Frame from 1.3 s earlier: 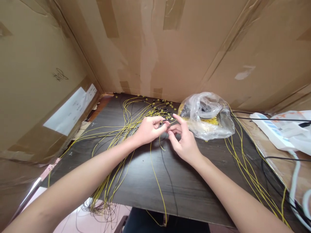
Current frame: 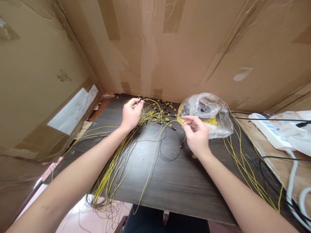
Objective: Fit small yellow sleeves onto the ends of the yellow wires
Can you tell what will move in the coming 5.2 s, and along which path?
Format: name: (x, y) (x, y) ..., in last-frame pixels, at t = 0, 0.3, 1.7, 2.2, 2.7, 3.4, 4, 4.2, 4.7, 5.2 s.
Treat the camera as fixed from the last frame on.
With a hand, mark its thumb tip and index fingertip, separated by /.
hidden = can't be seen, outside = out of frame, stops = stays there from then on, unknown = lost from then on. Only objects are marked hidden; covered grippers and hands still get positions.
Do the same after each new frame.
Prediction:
yellow and black wire with black connector: (158, 139) (156, 140) (148, 101) (169, 84) (218, 45) (171, 151) (166, 167) (174, 165) (178, 175) (175, 174)
small yellow sleeve: (194, 157) (194, 157) (194, 157) (194, 157) (194, 157) (194, 157) (194, 157) (198, 157) (189, 148) (181, 139)
left hand: (144, 101)/(144, 104) (146, 104)/(146, 107) (109, 58)/(110, 68) unknown
right hand: (183, 124)/(182, 119) (186, 121)/(187, 116) (163, 99)/(160, 100) (152, 102)/(149, 100) (167, 100)/(161, 96) (173, 127)/(174, 125) (198, 135)/(198, 139) (197, 156)/(199, 151) (198, 156)/(197, 154) (175, 137)/(172, 136)

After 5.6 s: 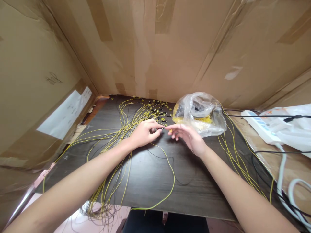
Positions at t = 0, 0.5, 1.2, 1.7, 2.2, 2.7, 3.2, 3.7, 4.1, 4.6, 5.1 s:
yellow and black wire with black connector: (173, 175) (175, 176) (168, 177) (162, 177) (162, 177) (164, 177) (164, 177) (165, 177) (166, 176) stops
right hand: (177, 127)/(165, 130) (167, 135)/(162, 134) (167, 135)/(163, 134) (166, 135)/(164, 134) (166, 135)/(165, 134) (166, 135)/(166, 133) (166, 135)/(166, 132) (166, 135)/(166, 133) (166, 136)/(166, 134) (165, 135)/(165, 134) (165, 133)/(165, 135)

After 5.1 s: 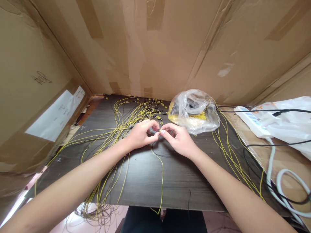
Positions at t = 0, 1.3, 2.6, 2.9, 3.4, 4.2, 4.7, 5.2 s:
right hand: (160, 131)/(160, 133) (162, 131)/(161, 135) (162, 132)/(162, 133) (162, 131)/(161, 134) (163, 130)/(164, 138) (164, 129)/(162, 134) (162, 131)/(161, 132) (162, 131)/(161, 132)

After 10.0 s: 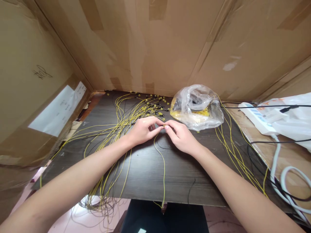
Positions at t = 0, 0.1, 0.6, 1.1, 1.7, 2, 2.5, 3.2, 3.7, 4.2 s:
right hand: (164, 126)/(162, 130) (164, 126)/(162, 130) (165, 126)/(167, 135) (164, 127)/(163, 131) (164, 128)/(163, 129) (165, 125)/(166, 134) (165, 125)/(163, 130) (165, 126)/(163, 129) (165, 127)/(164, 130) (165, 126)/(164, 133)

